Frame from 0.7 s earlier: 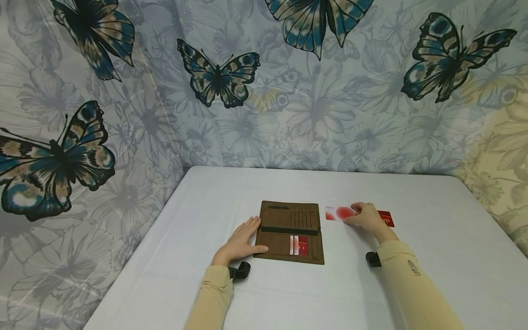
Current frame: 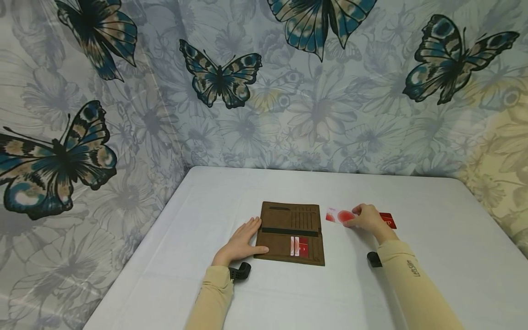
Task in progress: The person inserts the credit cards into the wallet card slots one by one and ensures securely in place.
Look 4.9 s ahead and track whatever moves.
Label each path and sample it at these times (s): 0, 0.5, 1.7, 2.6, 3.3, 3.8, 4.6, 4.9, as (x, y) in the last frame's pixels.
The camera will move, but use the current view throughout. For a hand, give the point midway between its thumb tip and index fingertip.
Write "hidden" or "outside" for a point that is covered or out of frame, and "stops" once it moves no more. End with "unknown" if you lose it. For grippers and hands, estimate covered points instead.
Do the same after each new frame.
pink and white card: (342, 216) (341, 217) (341, 222) (328, 237) (325, 237) (324, 245) stops
right hand: (358, 220) (357, 221) (360, 219) (346, 233) (342, 235) (339, 239) (336, 244) (335, 244)

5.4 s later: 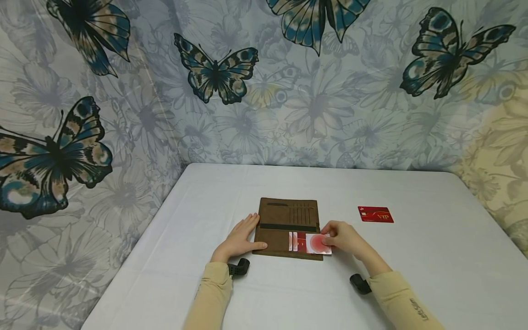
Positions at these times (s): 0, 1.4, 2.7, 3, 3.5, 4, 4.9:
right hand: (329, 239) (329, 242) (332, 252) (332, 253) (333, 252) (332, 252) (328, 252)

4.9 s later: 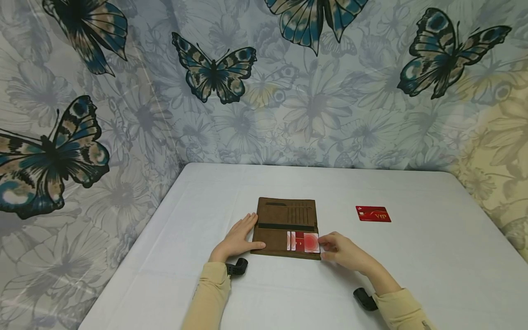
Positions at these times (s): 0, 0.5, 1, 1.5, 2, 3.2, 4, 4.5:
right hand: (326, 252) (324, 252) (322, 251) (320, 252) (319, 253) (318, 254) stops

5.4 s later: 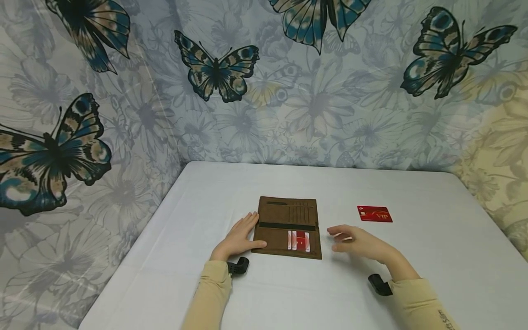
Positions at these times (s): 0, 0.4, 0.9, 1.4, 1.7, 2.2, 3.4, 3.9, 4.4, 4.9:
red VIP card: (375, 214) (375, 214) (375, 214) (375, 214) (375, 214) (375, 214) (379, 212) (374, 210) (360, 214) (336, 226)
right hand: (337, 239) (367, 211) (385, 202) (391, 201) (393, 205) (390, 212) (396, 211) (397, 207) (382, 211) (357, 221)

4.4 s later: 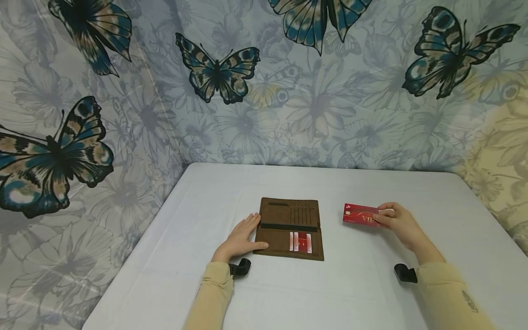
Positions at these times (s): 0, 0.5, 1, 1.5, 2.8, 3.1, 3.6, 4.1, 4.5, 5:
red VIP card: (361, 215) (338, 227) (330, 233) (328, 237) (327, 245) (326, 244) (320, 243) stops
right hand: (384, 212) (359, 222) (349, 228) (349, 234) (342, 241) (339, 240) (333, 239) (331, 239) (329, 239) (335, 242)

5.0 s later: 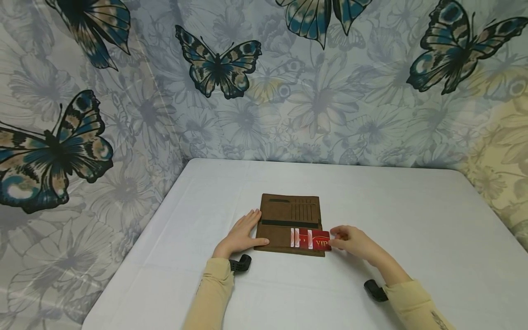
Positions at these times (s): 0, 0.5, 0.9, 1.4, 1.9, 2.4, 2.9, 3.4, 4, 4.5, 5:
right hand: (337, 240) (339, 246) (337, 249) (338, 251) (336, 251) (333, 250) (331, 250) (330, 249) stops

